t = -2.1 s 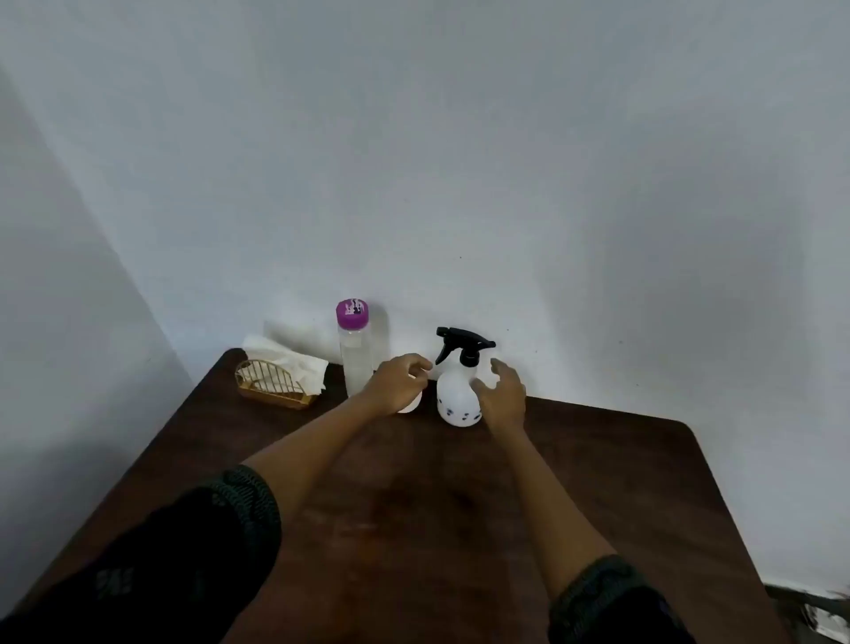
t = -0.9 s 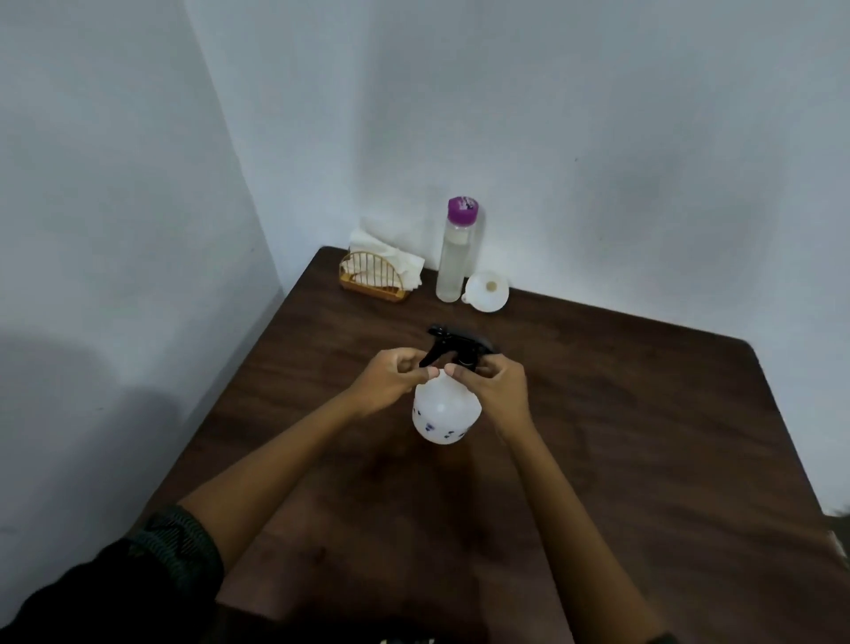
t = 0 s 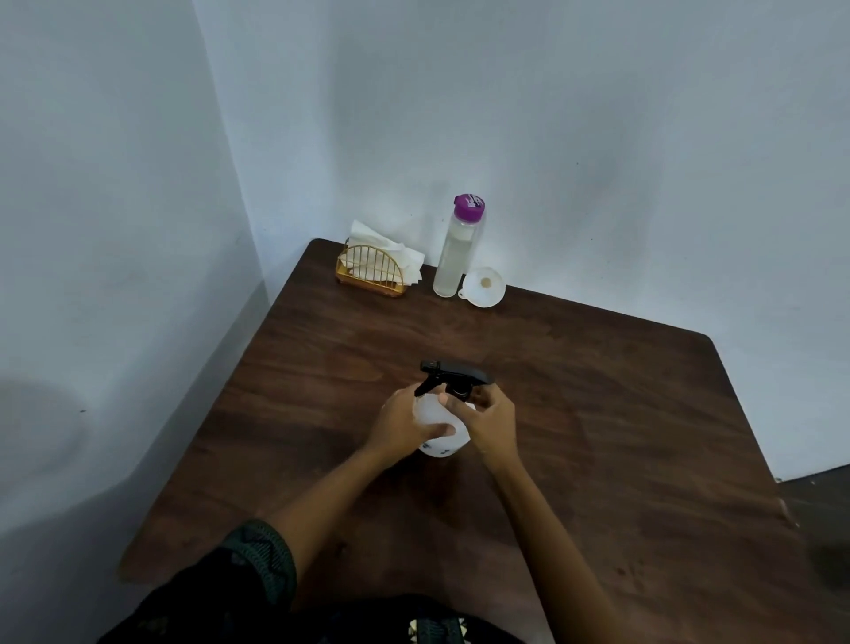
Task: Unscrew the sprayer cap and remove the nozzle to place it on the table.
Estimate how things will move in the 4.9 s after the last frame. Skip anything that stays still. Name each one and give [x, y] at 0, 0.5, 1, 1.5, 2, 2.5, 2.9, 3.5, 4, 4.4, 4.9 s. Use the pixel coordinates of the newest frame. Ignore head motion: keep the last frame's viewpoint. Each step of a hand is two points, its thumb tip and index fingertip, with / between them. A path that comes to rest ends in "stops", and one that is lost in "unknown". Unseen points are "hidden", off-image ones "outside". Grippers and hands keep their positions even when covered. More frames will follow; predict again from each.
left hand: [459, 429]/[442, 394] [454, 423]/[440, 380] [456, 424]/[440, 389] [455, 424]/[445, 383] [454, 423]/[444, 378] [455, 422]/[447, 363] [455, 421]/[448, 374] [452, 418]/[444, 380] [456, 421]/[449, 368] [453, 418]/[445, 383] [455, 419]/[447, 375]

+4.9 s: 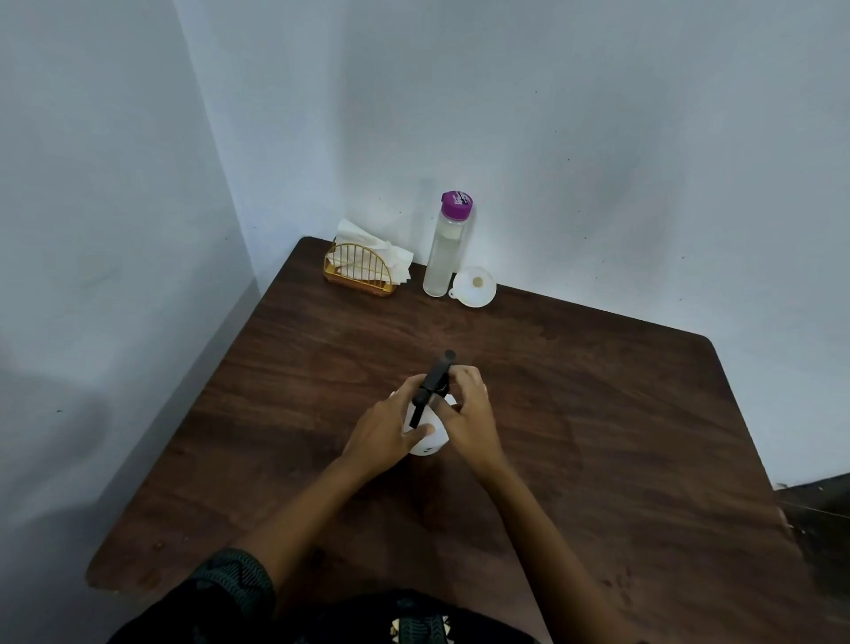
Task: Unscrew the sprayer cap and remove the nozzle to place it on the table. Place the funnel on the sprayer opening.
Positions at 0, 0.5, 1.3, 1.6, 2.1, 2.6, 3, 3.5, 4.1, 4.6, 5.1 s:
black spray nozzle with tube: [436, 381] [436, 381] [466, 353] [514, 319] [589, 295] [662, 292] [520, 403] [512, 411] [505, 416] stops
left hand: [435, 423]/[429, 377] [435, 422]/[428, 372] [435, 423]/[430, 374] [437, 423]/[428, 376] [438, 425]/[426, 381] [435, 423]/[424, 381] [437, 424]/[425, 382] [438, 425]/[429, 381] [401, 337]/[417, 322] [415, 316]/[427, 307] [412, 326]/[422, 318]
right hand: [431, 396]/[429, 381] [432, 396]/[430, 378] [452, 364]/[456, 348] [493, 330]/[503, 305] [559, 300]/[574, 279] [634, 311]/[648, 301] [518, 414]/[537, 420] [505, 415]/[528, 424] [500, 337]/[495, 340] [485, 292]/[488, 290] [505, 304]/[502, 302]

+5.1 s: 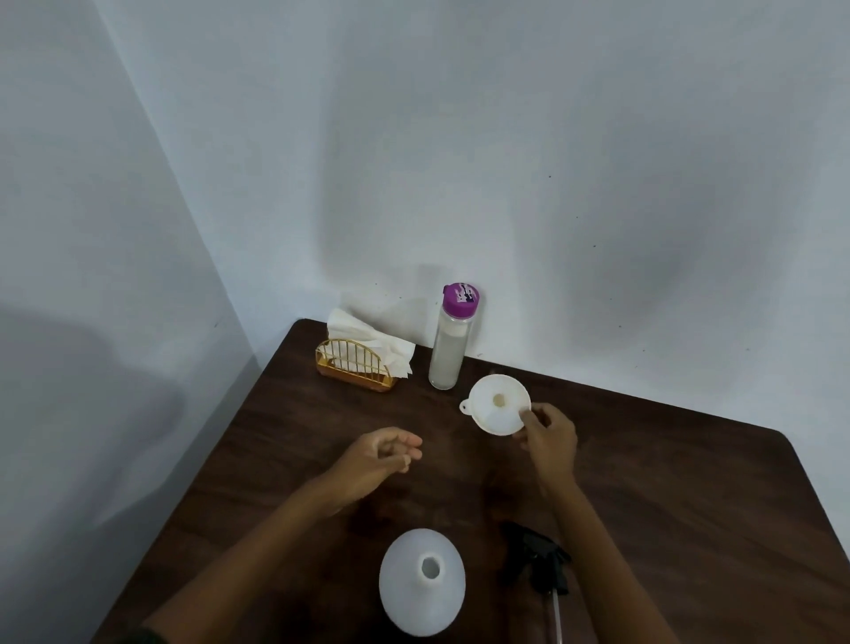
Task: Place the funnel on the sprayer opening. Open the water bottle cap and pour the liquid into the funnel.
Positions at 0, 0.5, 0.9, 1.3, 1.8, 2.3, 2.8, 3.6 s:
white plastic funnel: [498, 404] [474, 490] [448, 548] [453, 546] [450, 549] [442, 554] [437, 558] [437, 560]
left hand: [406, 455]/[419, 441] [422, 492]/[437, 462] [394, 536]/[413, 528] [400, 526]/[421, 531] [398, 532]/[416, 505] [397, 538]/[418, 527] [390, 540]/[408, 527] [462, 325]/[438, 268]
right hand: [524, 413]/[519, 411] [514, 486]/[510, 478] [491, 544]/[489, 522] [497, 547]/[494, 524] [491, 556]/[484, 536] [482, 560]/[471, 547] [476, 560]/[472, 553] [477, 391]/[470, 385]

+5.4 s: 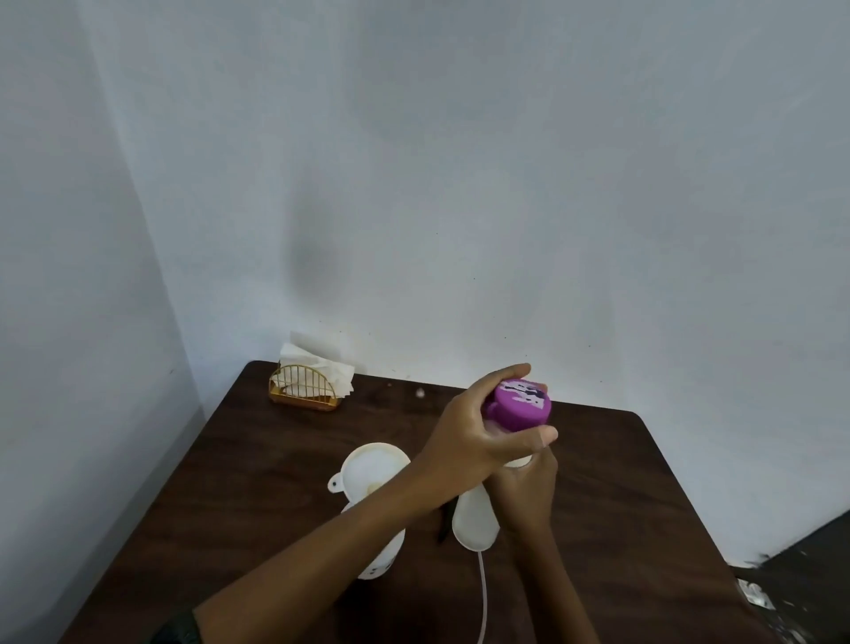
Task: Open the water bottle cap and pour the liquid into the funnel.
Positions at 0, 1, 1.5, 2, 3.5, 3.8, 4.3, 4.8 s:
clear water bottle: [486, 494] [470, 484] [464, 487] [465, 481] [464, 468] [463, 479] [465, 491] [468, 495]
purple bottle cap: [519, 404] [487, 407] [477, 397] [480, 397] [386, 379] [291, 426] [294, 539] [277, 572]
left hand: [552, 428]/[533, 366] [496, 441]/[512, 350] [502, 418]/[507, 334] [492, 408]/[488, 298] [399, 373]/[375, 360] [307, 429]/[294, 397] [306, 561]/[288, 491] [331, 546]/[298, 446]
right hand: [471, 431]/[491, 401] [445, 474]/[464, 409] [440, 473]/[457, 417] [440, 470]/[459, 413] [433, 473]/[450, 432] [425, 486]/[441, 441] [426, 504]/[441, 454] [431, 510]/[440, 458]

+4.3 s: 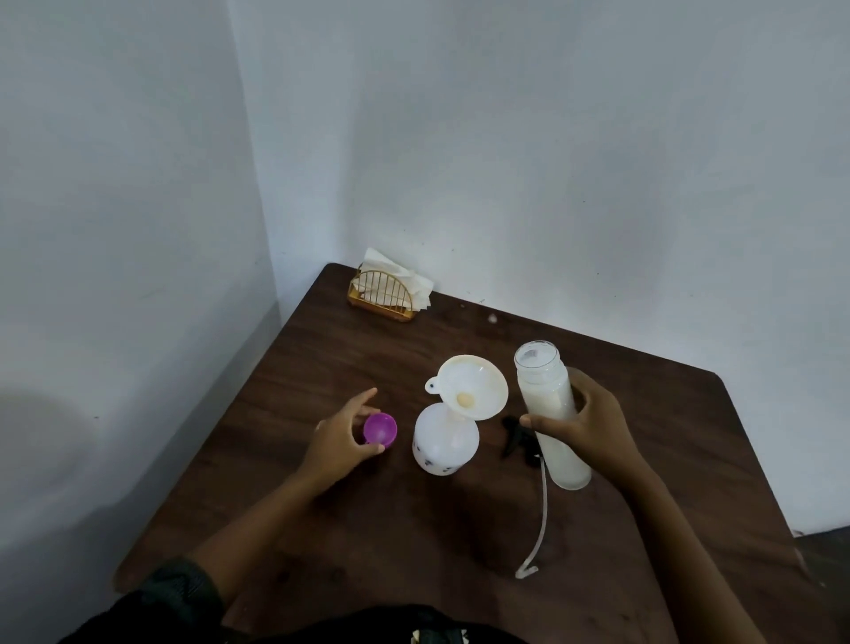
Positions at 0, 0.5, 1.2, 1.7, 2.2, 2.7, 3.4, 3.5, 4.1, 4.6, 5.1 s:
clear water bottle: [552, 416] [556, 420] [553, 410] [561, 399] [566, 396] [574, 387] [574, 380] stops
purple bottle cap: [380, 429] [375, 451] stops
left hand: [388, 449]/[374, 387] [424, 441]/[393, 346] [482, 413]/[462, 346] stops
right hand: [520, 420]/[538, 376] [523, 426]/[536, 380] [522, 426]/[531, 374] [527, 420]/[529, 365] [533, 416]/[532, 359] [537, 407]/[537, 351] [537, 405]/[536, 345] stops

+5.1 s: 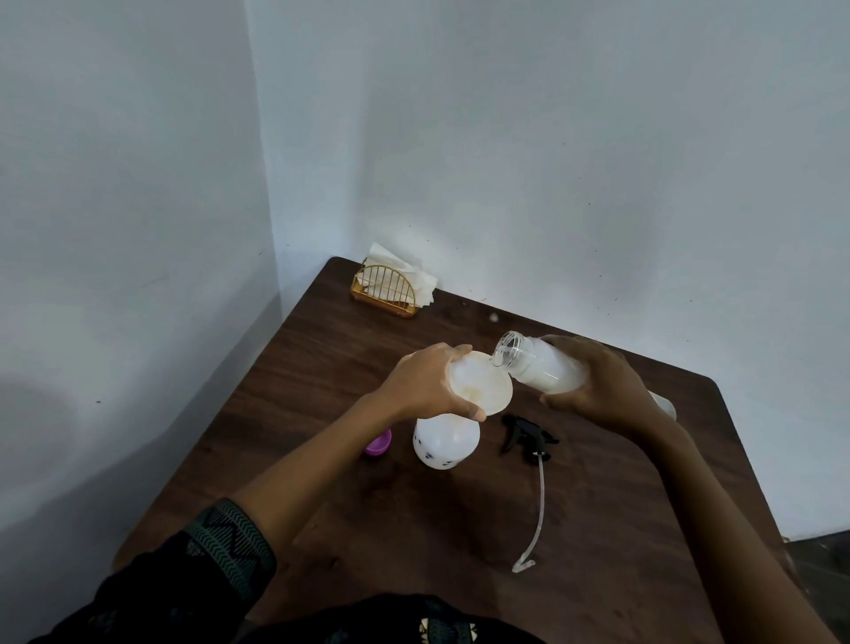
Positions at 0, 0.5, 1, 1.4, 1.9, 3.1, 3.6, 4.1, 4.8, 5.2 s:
clear water bottle: [578, 376] [575, 374] [573, 374] [570, 372] [561, 372] [556, 380] [557, 380] [558, 380] [566, 372] [569, 377]
right hand: [541, 400]/[538, 339] [538, 398]/[534, 339] [536, 398]/[532, 338] [531, 398]/[529, 337] [524, 399]/[520, 337] [521, 405]/[515, 348] [522, 405]/[517, 348] [523, 407]/[516, 349] [529, 398]/[522, 340] [534, 404]/[526, 343]

